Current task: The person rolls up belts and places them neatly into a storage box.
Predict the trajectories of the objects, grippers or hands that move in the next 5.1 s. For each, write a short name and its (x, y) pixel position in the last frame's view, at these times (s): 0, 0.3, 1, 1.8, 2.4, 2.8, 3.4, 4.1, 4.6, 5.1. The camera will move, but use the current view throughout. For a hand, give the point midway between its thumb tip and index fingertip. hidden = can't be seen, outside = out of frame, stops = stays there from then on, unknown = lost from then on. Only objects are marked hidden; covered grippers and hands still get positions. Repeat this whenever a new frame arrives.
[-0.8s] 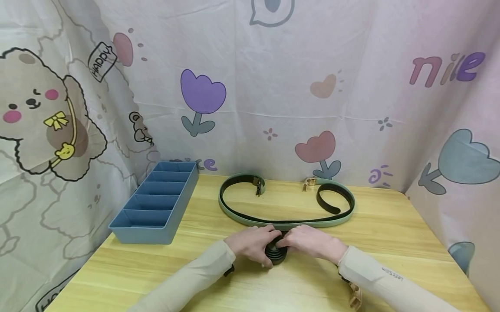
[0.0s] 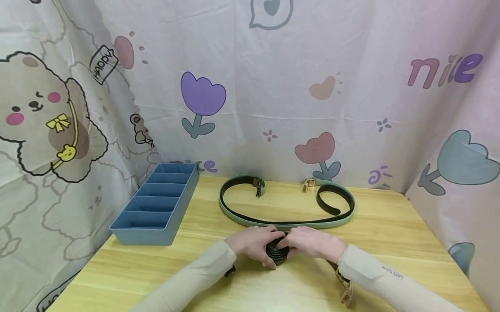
black belt with gold buckle: (277, 250) (278, 250) (279, 249) (287, 247) (288, 248) (285, 247) (282, 245) (277, 245) (265, 230) (253, 217)
left hand: (277, 254) (279, 254) (277, 255) (283, 251) (287, 248) (278, 249) (264, 252) (274, 241) (255, 226) (240, 213)
right hand: (279, 260) (281, 262) (279, 248) (282, 246) (284, 242) (284, 242) (284, 242) (279, 235) (265, 224) (250, 219)

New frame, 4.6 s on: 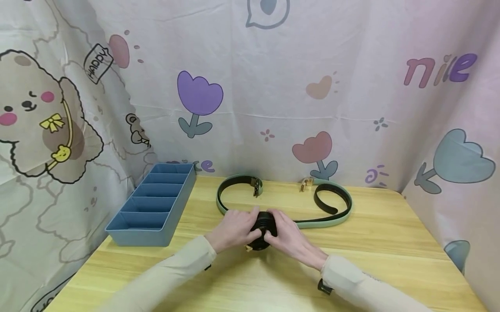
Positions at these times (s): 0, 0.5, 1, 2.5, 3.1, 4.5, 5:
black belt with gold buckle: (263, 230) (251, 217) (234, 210) (168, 187) stops
mint green belt: (306, 224) (306, 224) (306, 224) (306, 224) (306, 224) (306, 224) (284, 226)
left hand: (252, 226) (238, 213) (219, 207) (154, 184) (152, 190) (211, 198) (211, 195)
right hand: (263, 224) (247, 219) (247, 216) (311, 212) (308, 215) (304, 225) (299, 225)

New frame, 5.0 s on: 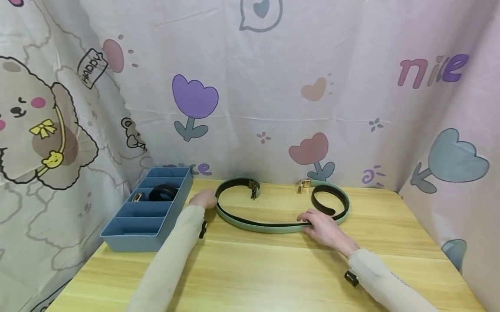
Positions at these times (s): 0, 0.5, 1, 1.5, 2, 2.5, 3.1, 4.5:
mint green belt: (280, 229) (279, 227) (277, 226) (279, 225) (276, 244) (282, 256) (282, 272) (360, 258)
left hand: (208, 199) (207, 196) (198, 199) (192, 185) (197, 171) (216, 179) (250, 208) (260, 249)
right hand: (296, 227) (293, 229) (304, 235) (320, 233) (290, 251) unknown

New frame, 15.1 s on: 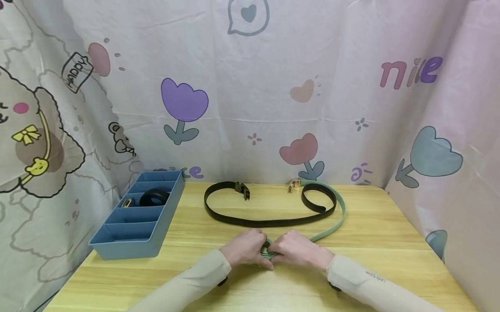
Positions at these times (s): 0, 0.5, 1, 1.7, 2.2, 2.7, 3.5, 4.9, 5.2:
right hand: (267, 264) (268, 264) (268, 263) (268, 262) (303, 248) (325, 236) (312, 246) (269, 265) (271, 267)

